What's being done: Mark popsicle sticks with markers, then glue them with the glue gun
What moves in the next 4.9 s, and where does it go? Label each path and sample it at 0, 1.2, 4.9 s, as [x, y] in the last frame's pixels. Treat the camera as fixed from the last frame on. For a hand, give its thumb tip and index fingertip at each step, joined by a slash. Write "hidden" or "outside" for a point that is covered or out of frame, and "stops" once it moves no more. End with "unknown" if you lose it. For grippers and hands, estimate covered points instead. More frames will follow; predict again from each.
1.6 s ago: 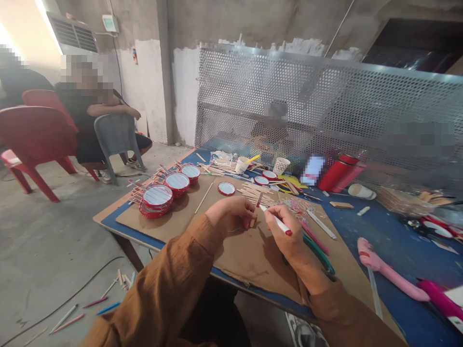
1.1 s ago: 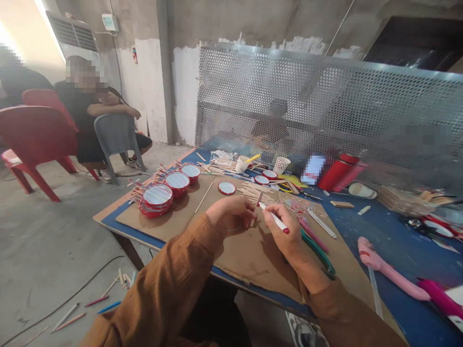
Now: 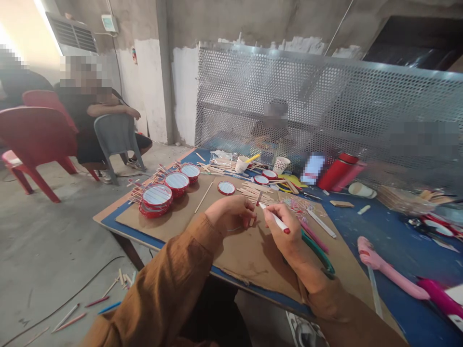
white marker with red end: [275, 218] [274, 219] [271, 207]
right hand: [266, 210]/[266, 214] [266, 211]/[266, 216] [265, 210]/[258, 193]

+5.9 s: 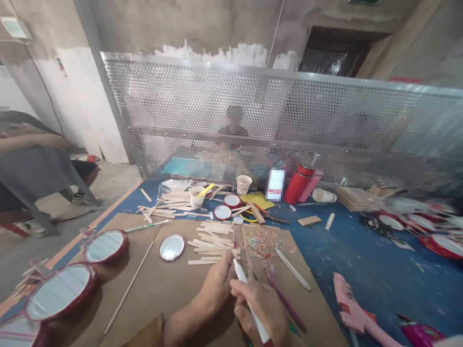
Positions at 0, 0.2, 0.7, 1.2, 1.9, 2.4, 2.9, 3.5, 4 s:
white marker with red end: [250, 300] [259, 291] [271, 287] [266, 274] [262, 277] [262, 275] [263, 277] [261, 275] [263, 279]
right hand: [228, 307]/[223, 288] [251, 300]/[239, 271] [263, 283]/[250, 274] [258, 274]/[254, 268] [256, 279]/[250, 269] [255, 278]/[249, 267] [257, 277]/[251, 269] stops

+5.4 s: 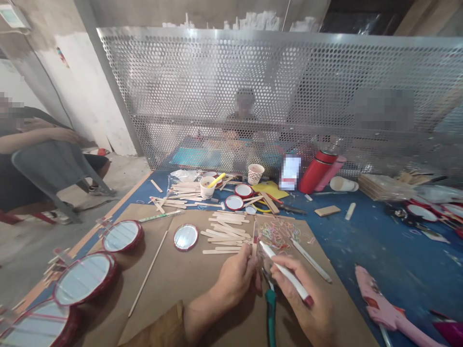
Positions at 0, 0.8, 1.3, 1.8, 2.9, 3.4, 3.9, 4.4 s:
white marker with red end: [285, 273] [282, 271] [282, 273] [283, 272] [282, 277] [283, 280] [281, 283] [282, 284]
right hand: [275, 272]/[269, 264] [275, 273]/[268, 262] [275, 274]/[268, 265] [274, 272]/[268, 263] [276, 278]/[268, 268] [276, 283]/[267, 269] [274, 286]/[267, 272] [272, 286]/[266, 272]

